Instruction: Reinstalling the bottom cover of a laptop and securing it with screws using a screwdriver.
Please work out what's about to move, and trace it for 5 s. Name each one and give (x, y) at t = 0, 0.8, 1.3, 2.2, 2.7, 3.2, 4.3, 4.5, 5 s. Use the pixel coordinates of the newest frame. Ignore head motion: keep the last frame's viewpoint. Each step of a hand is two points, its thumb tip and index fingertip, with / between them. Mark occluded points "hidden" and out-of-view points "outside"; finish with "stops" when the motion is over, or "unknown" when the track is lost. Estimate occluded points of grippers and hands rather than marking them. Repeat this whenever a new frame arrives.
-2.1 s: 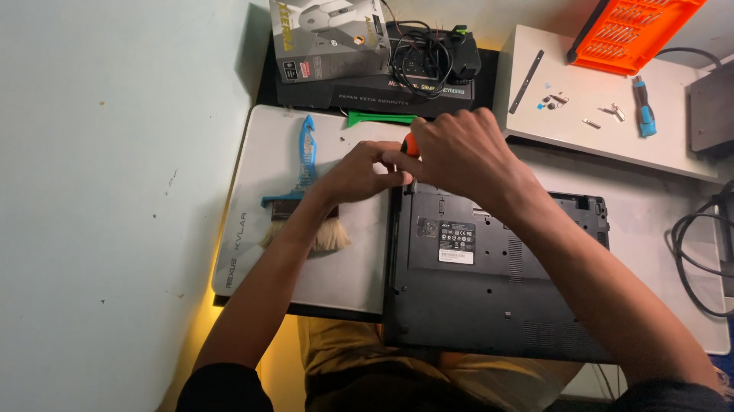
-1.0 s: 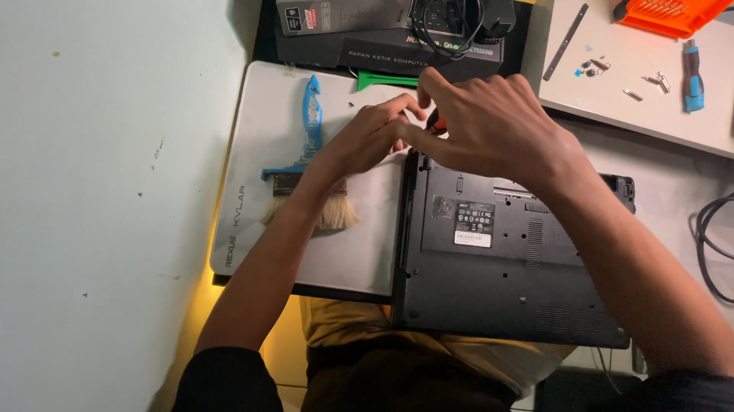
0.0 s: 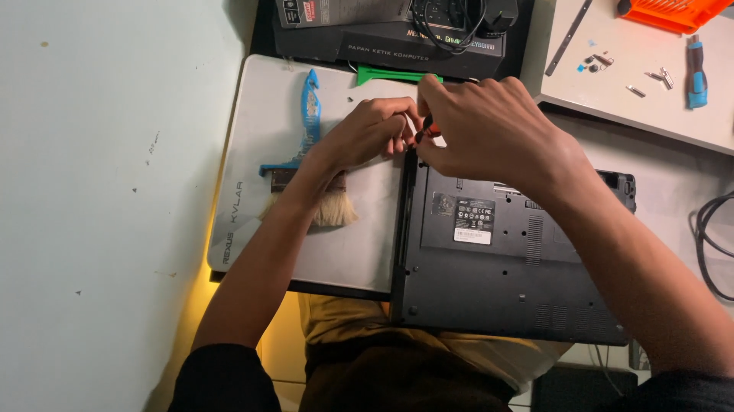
orange and black screwdriver: (429, 128) (427, 131) (426, 133) (624, 161) (711, 197) (721, 181) (694, 164) (693, 165) (690, 169)
left hand: (400, 129)/(419, 136) (400, 124)/(412, 139) (400, 131)/(410, 143) (460, 136)/(455, 137) (624, 223)/(634, 176) (628, 220)/(635, 172) (684, 210)/(663, 173) (687, 190)/(684, 171) (660, 185)/(663, 186)
right hand: (414, 134)/(446, 123) (431, 140)/(434, 131) (417, 138)/(431, 137) (612, 173)/(624, 163) (703, 203)/(711, 191) (715, 188)/(722, 178) (691, 153)/(702, 172) (705, 141)/(703, 175) (685, 170)/(714, 172)

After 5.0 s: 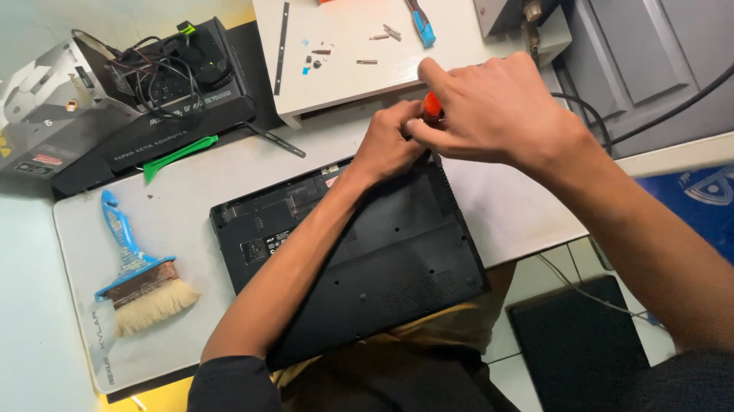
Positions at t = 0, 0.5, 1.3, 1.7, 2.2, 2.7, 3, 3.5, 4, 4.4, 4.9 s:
black laptop: (349, 253) (349, 253) (349, 253) (349, 253) (349, 253) (349, 253) (349, 253) (349, 253) (345, 243) (324, 246) (318, 256)
orange and black screwdriver: (430, 110) (429, 122) (438, 118) (442, 116) (435, 118) (434, 113) (451, 112) (468, 85) (363, 224) (328, 220) (336, 209)
left hand: (431, 130)/(437, 128) (442, 134)/(438, 134) (407, 123)/(435, 118) (404, 111)/(422, 127) (404, 115)/(422, 131) (405, 113)/(417, 130) (406, 118)/(424, 133) (198, 148)/(204, 151) (145, 197)/(144, 187) (126, 197)/(132, 199) (216, 272)/(220, 266)
right hand: (421, 115)/(455, 99) (423, 98)/(467, 110) (417, 100)/(464, 104) (426, 117)/(450, 94) (428, 120)/(449, 105) (421, 119)/(443, 112) (438, 129)/(445, 114) (443, 99)/(455, 89) (352, 238)/(359, 212) (314, 247)/(319, 204) (339, 222)/(330, 203)

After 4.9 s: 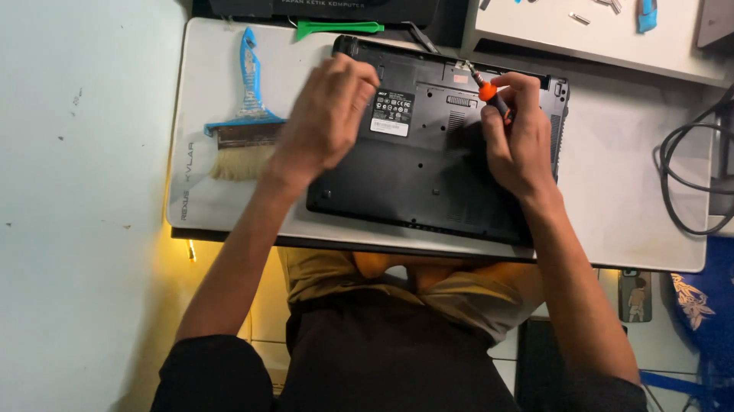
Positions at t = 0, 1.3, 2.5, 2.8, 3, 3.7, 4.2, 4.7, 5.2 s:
orange and black screwdriver: (493, 97) (477, 159) (440, 225) (424, 225) (426, 222) (433, 213) stops
left hand: (368, 85)/(369, 85) (423, 140)/(420, 141) (412, 218)/(416, 217) (395, 217)/(414, 215) (417, 228)/(416, 219) (435, 237)/(426, 212) (437, 230)/(429, 216) (437, 228)/(427, 214) (439, 228)/(426, 209)
right hand: (487, 113)/(492, 88) (473, 161)/(462, 145) (433, 232)/(436, 224) (417, 228)/(429, 210) (415, 211)/(439, 214) (422, 224)/(448, 212) (416, 239)/(446, 221) (427, 218)/(456, 214) (432, 235)/(451, 216)

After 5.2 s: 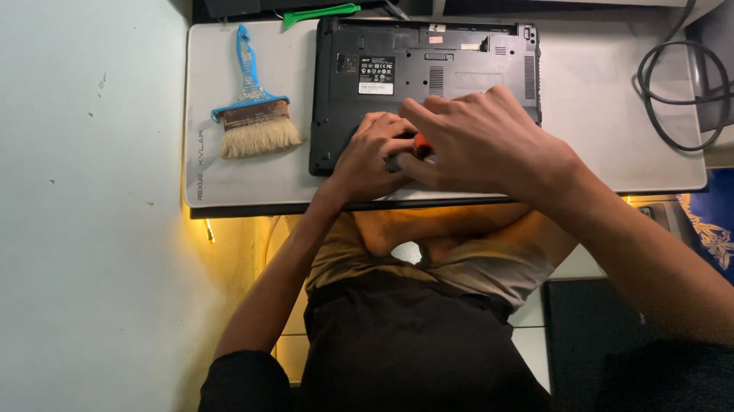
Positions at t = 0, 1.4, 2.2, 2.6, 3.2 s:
left hand: (429, 168)/(416, 155) (425, 163)/(420, 158) (425, 172)/(423, 156) (418, 168)/(423, 156) (407, 167)/(416, 155)
right hand: (418, 159)/(435, 143) (415, 152)/(443, 148) (404, 147)/(449, 150) (398, 153)/(434, 137) (411, 155)/(429, 149)

